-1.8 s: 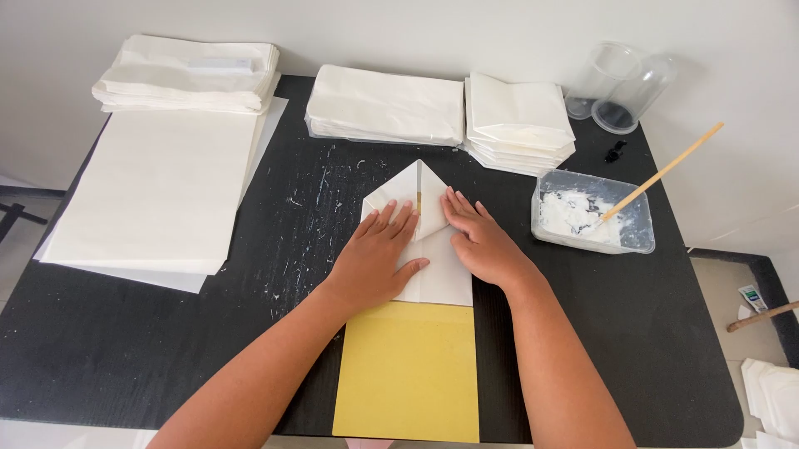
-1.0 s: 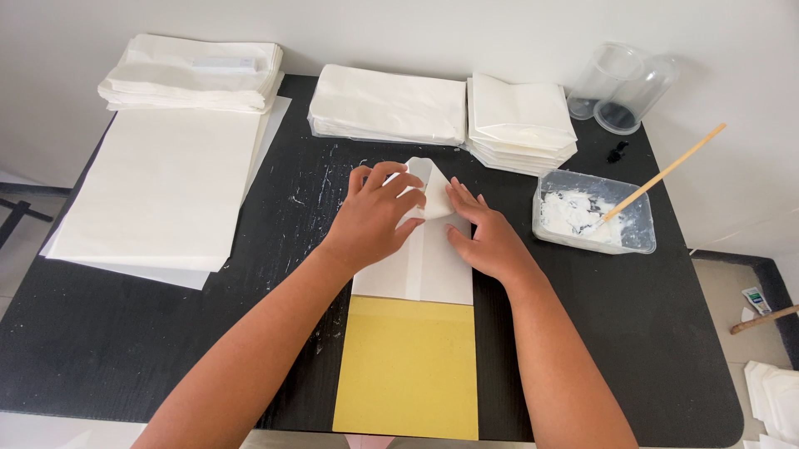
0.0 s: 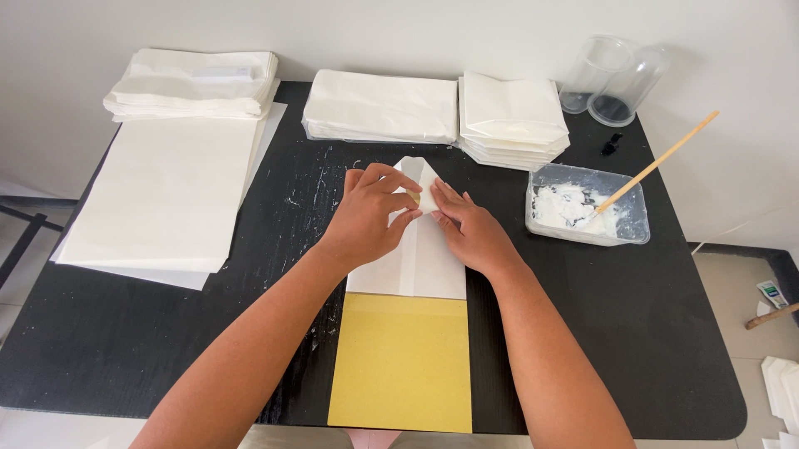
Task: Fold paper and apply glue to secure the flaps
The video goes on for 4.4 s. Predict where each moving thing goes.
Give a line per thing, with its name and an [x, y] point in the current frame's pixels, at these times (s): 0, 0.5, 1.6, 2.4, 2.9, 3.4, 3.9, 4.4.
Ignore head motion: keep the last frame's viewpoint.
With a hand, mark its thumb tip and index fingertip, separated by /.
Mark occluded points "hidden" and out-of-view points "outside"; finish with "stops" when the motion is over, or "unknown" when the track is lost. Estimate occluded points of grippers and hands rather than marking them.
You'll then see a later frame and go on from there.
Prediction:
left hand: [418, 214]/[416, 213] [419, 215]/[411, 214] [417, 221]/[410, 213] [421, 225]/[410, 223] [422, 235]/[403, 183] [426, 259]/[422, 217] [416, 261]/[421, 227] [393, 252]/[414, 239]
right hand: [433, 213]/[429, 187] [434, 213]/[431, 187] [433, 214]/[431, 188] [432, 216]/[429, 188] [436, 216]/[429, 192] [426, 209]/[433, 188] [420, 219]/[434, 188] [412, 236]/[437, 189]

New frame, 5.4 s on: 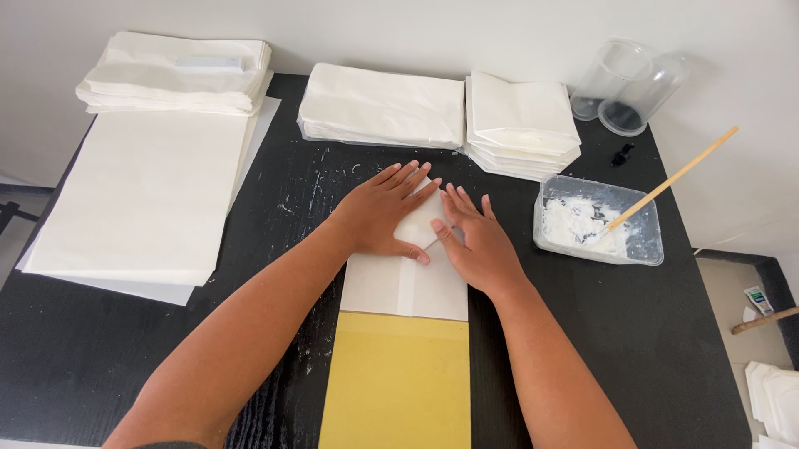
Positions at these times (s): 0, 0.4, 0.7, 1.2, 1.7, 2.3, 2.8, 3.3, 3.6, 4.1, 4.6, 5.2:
left hand: [432, 266]/[439, 185] [425, 274]/[435, 181] [423, 276]/[435, 182] [423, 273]/[435, 180] [422, 271]/[434, 182] [403, 312]/[400, 233] [405, 311]/[404, 233] [395, 302]/[400, 263] [403, 239]/[399, 205] [440, 219]/[431, 172] [436, 225]/[437, 190] [442, 230]/[437, 176]
right hand: [428, 222]/[442, 196] [428, 226]/[454, 188] [415, 238]/[443, 192] [409, 234]/[447, 190] [406, 244]/[440, 199] [401, 248]/[440, 198] [402, 247]/[440, 197] [403, 246]/[441, 198] [401, 249]/[440, 199] [404, 250]/[440, 200] [402, 247]/[444, 196] [408, 237]/[443, 200]

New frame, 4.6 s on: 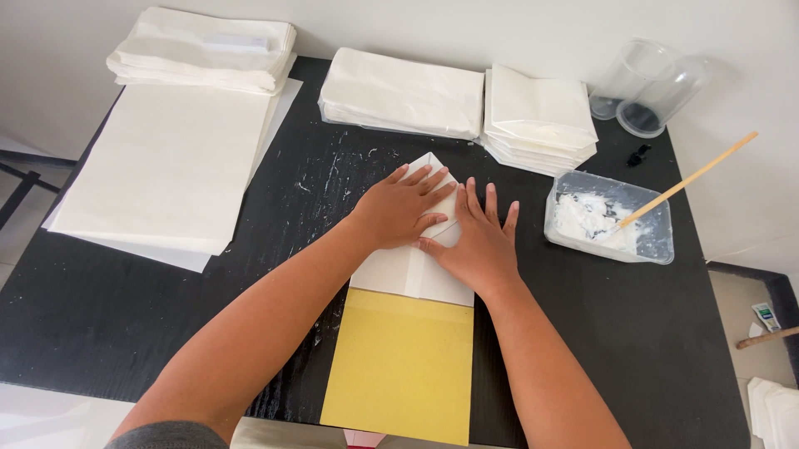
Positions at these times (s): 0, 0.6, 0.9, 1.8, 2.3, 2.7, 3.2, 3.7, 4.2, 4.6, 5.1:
white paper bag with yellow card insert: [413, 278] [410, 279] [409, 284] [416, 280] [415, 277] [418, 286] [406, 303] [413, 305] [415, 306] [412, 308] [409, 309]
left hand: [449, 220]/[452, 185] [455, 224]/[452, 171] [439, 276]/[446, 226] [400, 232]/[432, 200] [404, 232]/[431, 201] [422, 239]/[439, 213] [426, 241]/[430, 224] [422, 236]/[425, 227] [424, 230]/[416, 206] [428, 232]/[420, 194] [424, 233]/[416, 191]
right hand: [414, 238]/[459, 191] [421, 229]/[458, 195] [452, 207]/[457, 192] [429, 241]/[417, 228] [421, 239]/[413, 238] [428, 230]/[421, 235] [436, 223]/[430, 221] [436, 218]/[433, 215] [456, 214]/[479, 213] [440, 224]/[476, 215] [440, 231]/[482, 224]

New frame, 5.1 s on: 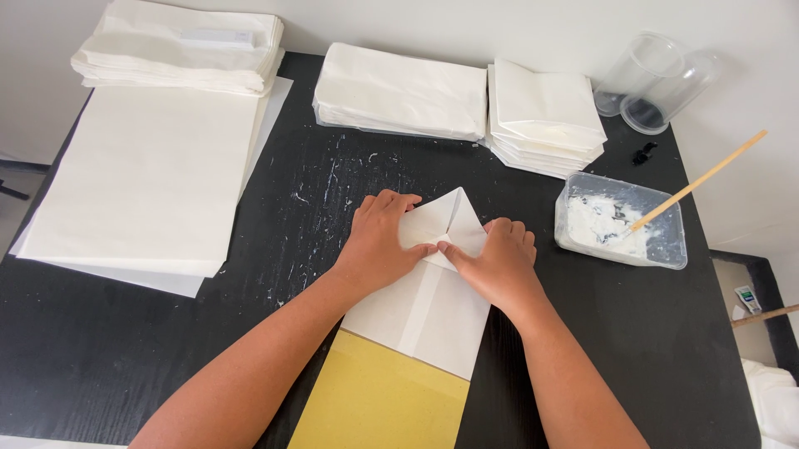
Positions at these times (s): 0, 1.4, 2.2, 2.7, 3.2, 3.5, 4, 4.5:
white paper bag with yellow card insert: [415, 329] [419, 317] [435, 321] [448, 325] [454, 352] [450, 360] [439, 373] [449, 357]
left hand: [428, 248]/[417, 201] [427, 222]/[408, 191] [439, 240]/[425, 222] [438, 239]/[426, 229] [438, 252]/[425, 249] [433, 243]/[419, 243] [426, 245]/[424, 237] [413, 237]/[412, 226]
right hand: [444, 244]/[487, 234] [435, 240]/[473, 207] [455, 224]/[480, 211] [456, 243]/[472, 218] [432, 257]/[457, 247] [423, 260]/[444, 255] [413, 277]/[432, 273] [422, 258]/[441, 256]

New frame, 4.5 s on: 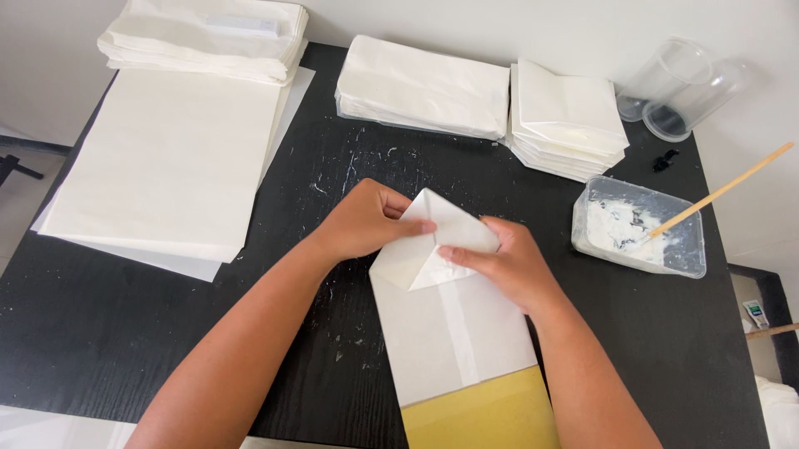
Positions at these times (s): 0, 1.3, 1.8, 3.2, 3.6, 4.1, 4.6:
white paper bag with yellow card insert: [462, 354] [461, 354] [452, 367] [463, 319] [465, 314] [467, 309] [469, 310]
left hand: [431, 232]/[430, 221] [434, 225]/[445, 218] [439, 228]/[439, 225] [479, 201]/[492, 192] [476, 206]/[488, 200] [479, 209]/[483, 200] [476, 204]/[452, 151]
right hand: [438, 253]/[457, 253] [439, 252]/[457, 249] [424, 267]/[443, 264] [476, 211]/[495, 215] [479, 209]/[496, 214] [482, 206]/[499, 211] [487, 208]/[501, 210]

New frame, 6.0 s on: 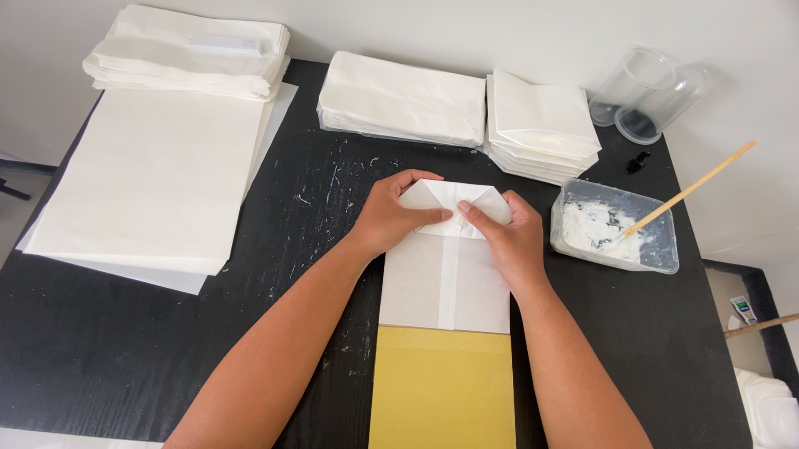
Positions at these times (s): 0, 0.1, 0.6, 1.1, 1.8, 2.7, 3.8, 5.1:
wooden glue stick: [689, 188] [689, 188] [689, 188] [689, 188] [689, 188] [722, 189] outside [778, 165]
left hand: [449, 214]/[442, 180] [448, 215]/[441, 180] [449, 217]/[447, 180] [448, 230]/[438, 204] [446, 239]/[446, 220] [464, 235]/[463, 213] stops
right hand: [464, 206]/[481, 216] [481, 202]/[484, 218] [465, 194]/[478, 217] [478, 199]/[495, 214] [472, 203]/[487, 186] [707, 210]/[708, 191] [709, 204]/[760, 183] [705, 209]/[727, 180]

